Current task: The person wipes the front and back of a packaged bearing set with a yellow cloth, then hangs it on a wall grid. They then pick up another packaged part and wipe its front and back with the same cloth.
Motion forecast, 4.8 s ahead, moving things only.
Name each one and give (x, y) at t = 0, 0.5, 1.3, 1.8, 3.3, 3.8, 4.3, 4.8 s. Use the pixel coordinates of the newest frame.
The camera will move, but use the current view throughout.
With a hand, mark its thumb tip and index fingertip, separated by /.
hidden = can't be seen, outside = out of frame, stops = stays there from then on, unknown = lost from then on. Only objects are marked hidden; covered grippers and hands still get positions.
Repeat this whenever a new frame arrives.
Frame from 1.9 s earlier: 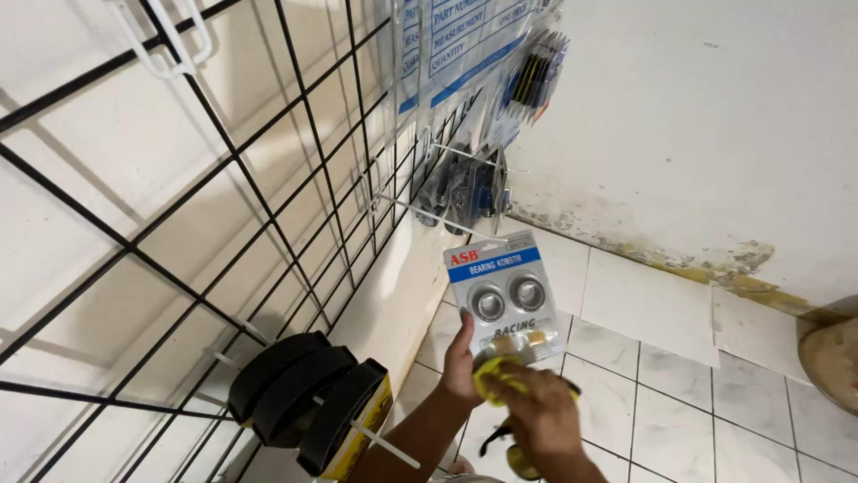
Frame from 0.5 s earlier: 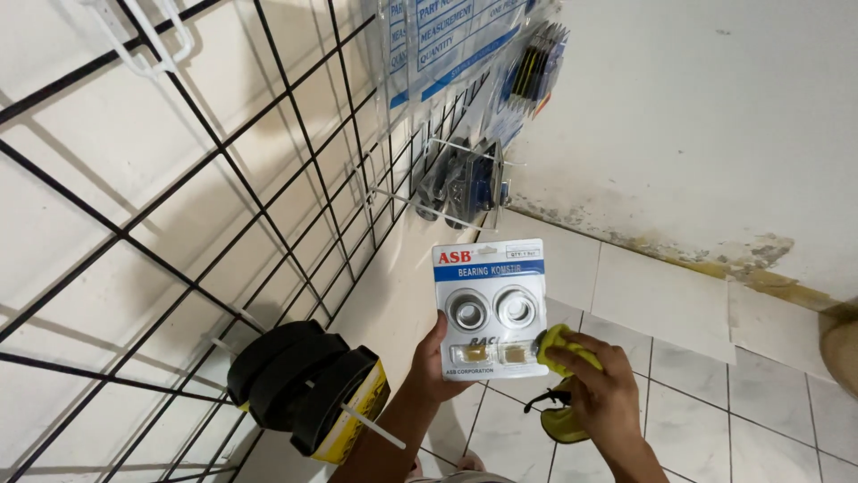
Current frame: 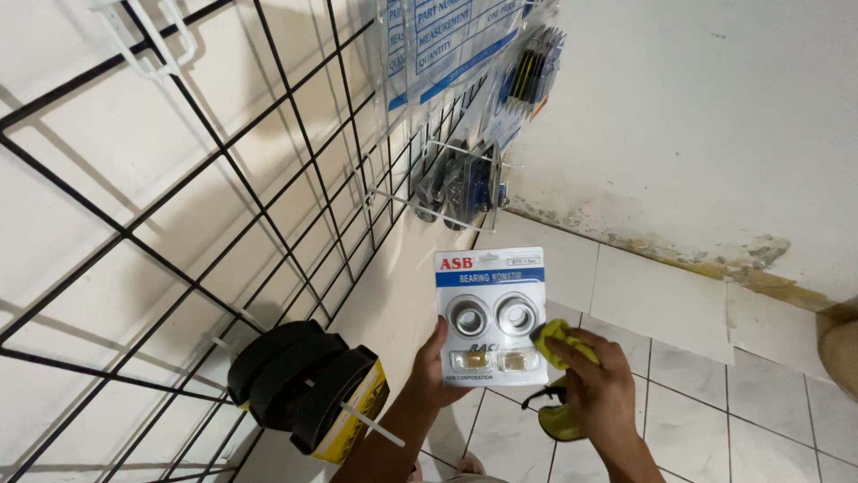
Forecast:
ASB bearing set blister pack: (492, 317) (510, 320) (511, 315) (514, 311) (492, 299) stops
yellow cloth with black trim: (560, 365) (557, 375) (556, 366) (517, 363) (535, 355) (544, 363) (548, 368) (515, 374)
left hand: (480, 366)/(465, 315) (466, 325)/(506, 320) (464, 318)/(501, 310) (467, 312)/(507, 310) (450, 312)/(486, 292) (452, 312)/(488, 291) (452, 315)/(489, 295) (449, 315)/(483, 299)
right hand: (575, 379)/(553, 343) (538, 374)/(523, 350) (563, 375)/(543, 346) (512, 399)/(488, 373) (519, 375)/(511, 342) (539, 352)/(537, 327) (551, 349)/(550, 328) (507, 382)/(497, 363)

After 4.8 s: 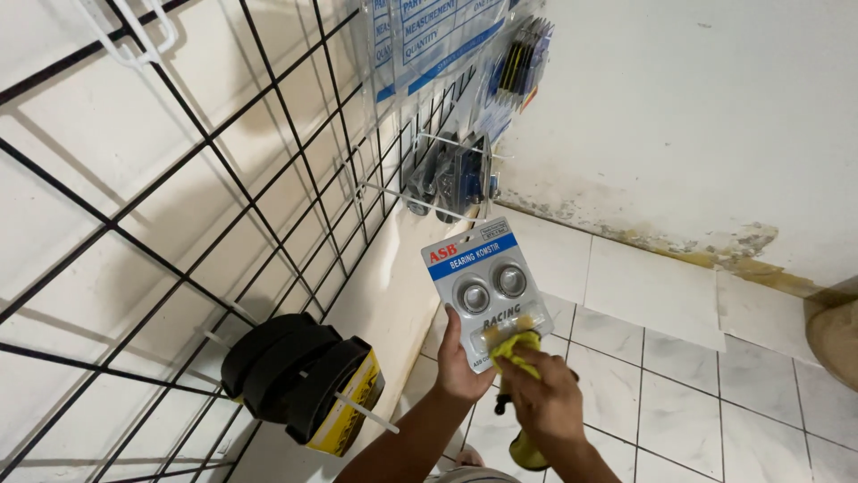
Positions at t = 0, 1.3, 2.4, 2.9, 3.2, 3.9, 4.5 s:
ASB bearing set blister pack: (489, 294) (522, 322) (516, 324) (501, 329) (506, 333) (522, 345) (521, 342)
yellow cloth with black trim: (517, 369) (543, 384) (535, 381) (566, 377) (575, 365) (581, 331) (561, 327)
left hand: (451, 312)/(483, 295) (457, 324)/(522, 333) (512, 393)/(486, 346) (457, 345)/(493, 326) (456, 345)/(490, 335) (472, 354)/(505, 351) (483, 368)/(500, 349)
right hand: (509, 377)/(499, 359) (496, 389)/(480, 362) (525, 389)/(508, 364) (565, 363)/(557, 344) (575, 354)/(564, 332) (571, 324)/(561, 299) (546, 338)/(533, 311)

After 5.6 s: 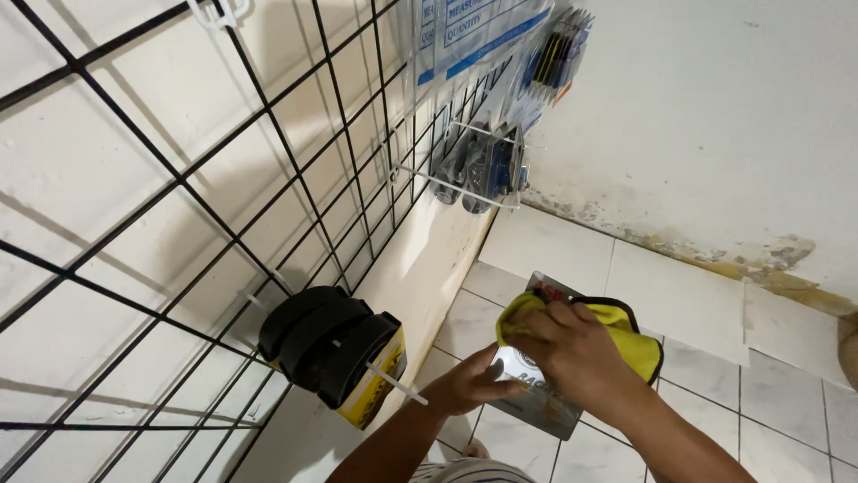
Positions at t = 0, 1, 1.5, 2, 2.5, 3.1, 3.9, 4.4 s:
ASB bearing set blister pack: (532, 366) (550, 365) (540, 346) (539, 364) (550, 348) (547, 349) (548, 343) (518, 306)
yellow cloth with black trim: (606, 335) (610, 332) (594, 326) (614, 328) (590, 341) (594, 316) (617, 320) (551, 397)
left hand: (513, 391)/(529, 358) (517, 406)/(531, 366) (506, 393)/(522, 352) (512, 398)/(531, 362) (514, 393)/(520, 374) (513, 394)/(531, 359) (505, 384)/(523, 340) (487, 353)/(494, 305)
right hand: (529, 357)/(511, 335) (547, 300)/(535, 279) (579, 311)/(568, 289) (541, 332)/(514, 317) (522, 381)/(501, 358) (573, 294)/(563, 272) (633, 309)/(631, 288) (578, 357)/(570, 344)

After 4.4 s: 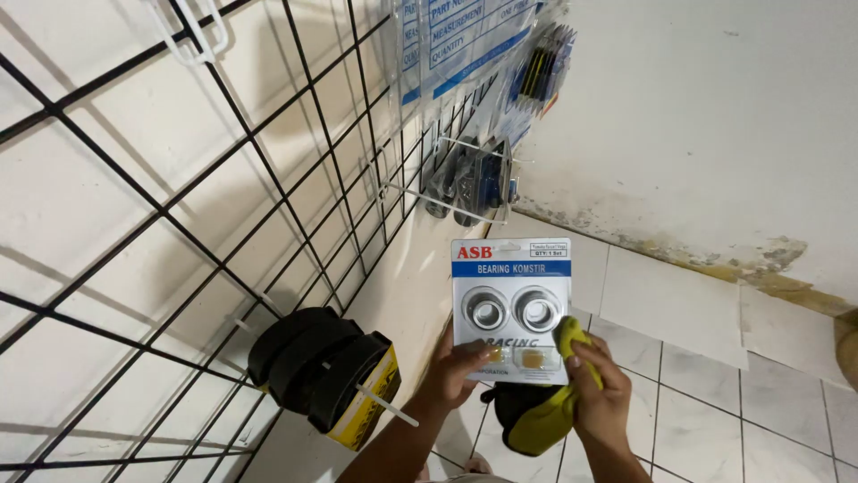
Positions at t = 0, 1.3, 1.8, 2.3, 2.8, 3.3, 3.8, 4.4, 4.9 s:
ASB bearing set blister pack: (511, 313) (517, 321) (519, 329) (507, 310) (511, 316) (511, 322) (515, 325) (528, 328) (534, 321)
yellow cloth with black trim: (547, 402) (542, 424) (572, 384) (560, 342) (565, 354) (592, 383) (544, 353) (582, 377) (552, 353)
left hand: (481, 361)/(487, 312) (484, 368)/(493, 335) (494, 381)/(498, 337) (490, 365)/(490, 324) (496, 369)/(498, 333) (490, 373)/(493, 331) (510, 384)/(511, 341) (510, 384)/(510, 335) (513, 385)/(515, 332)
right hand: (572, 361)/(563, 349) (561, 395)/(557, 386) (574, 352)/(574, 320) (550, 368)/(545, 335) (545, 358)/(535, 329) (616, 337)/(608, 309) (540, 346)/(542, 310) (583, 361)/(584, 326) (511, 345)/(494, 327)

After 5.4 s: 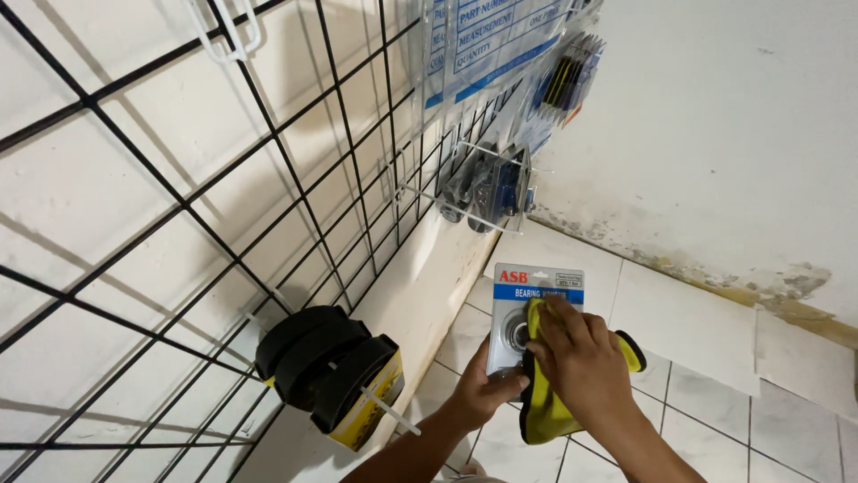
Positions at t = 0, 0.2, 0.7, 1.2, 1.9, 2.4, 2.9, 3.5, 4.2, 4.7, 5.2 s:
ASB bearing set blister pack: (528, 323) (521, 318) (548, 321) (539, 319) (531, 328) (522, 324) (525, 323) (517, 314) (514, 311) (541, 333) (521, 322)
yellow cloth with black trim: (558, 378) (566, 386) (571, 338) (559, 336) (581, 353) (574, 352) (550, 380) (537, 379) (591, 423) (582, 368) (597, 402)
left hand: (519, 383)/(520, 334) (514, 368)/(512, 319) (521, 380)/(527, 328) (511, 371)/(517, 318) (501, 380)/(511, 332) (504, 373)/(505, 326) (518, 387)/(517, 342) (512, 376)/(508, 333) (495, 372)/(496, 319) (510, 384)/(519, 340) (488, 373)/(500, 327)
right hand: (533, 343)/(545, 315) (538, 369)/(531, 336) (522, 337)/(517, 302) (536, 378)/(512, 354) (567, 330)/(546, 308) (543, 352)/(531, 323) (547, 346)/(538, 321) (533, 355)/(529, 339) (586, 373)/(571, 347) (561, 353)/(558, 316) (607, 372)/(601, 335)

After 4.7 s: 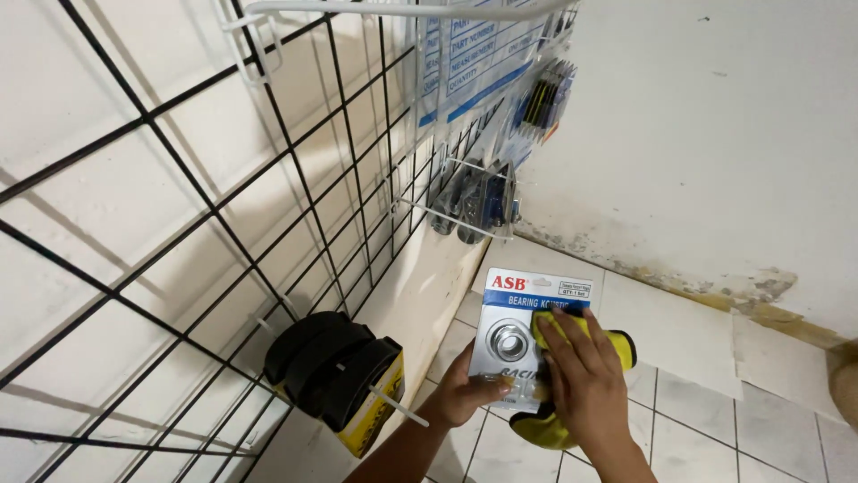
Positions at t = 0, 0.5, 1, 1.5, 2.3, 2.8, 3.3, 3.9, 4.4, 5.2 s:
ASB bearing set blister pack: (528, 339) (509, 329) (509, 334) (512, 327) (512, 324) (509, 330) (520, 339) (508, 320) (509, 333) (505, 337)
yellow cloth with black trim: (570, 369) (586, 401) (534, 428) (568, 419) (524, 430) (682, 385) (556, 341) (521, 431) (581, 351) (531, 422)
left hand: (502, 392)/(508, 348) (480, 382)/(488, 336) (498, 389)/(503, 346) (500, 380)/(500, 331) (503, 371)/(501, 334) (489, 386)/(490, 338) (500, 401)/(502, 348) (492, 386)/(489, 333) (483, 391)/(483, 334) (489, 398)/(493, 356)
right hand: (549, 356)/(543, 321) (593, 372)/(585, 336) (547, 363)/(543, 336) (582, 356)/(569, 335) (530, 368)/(509, 352) (741, 375)/(760, 353) (522, 379)/(511, 350) (531, 355)/(512, 346) (552, 374)/(548, 349) (550, 358)/(533, 345)

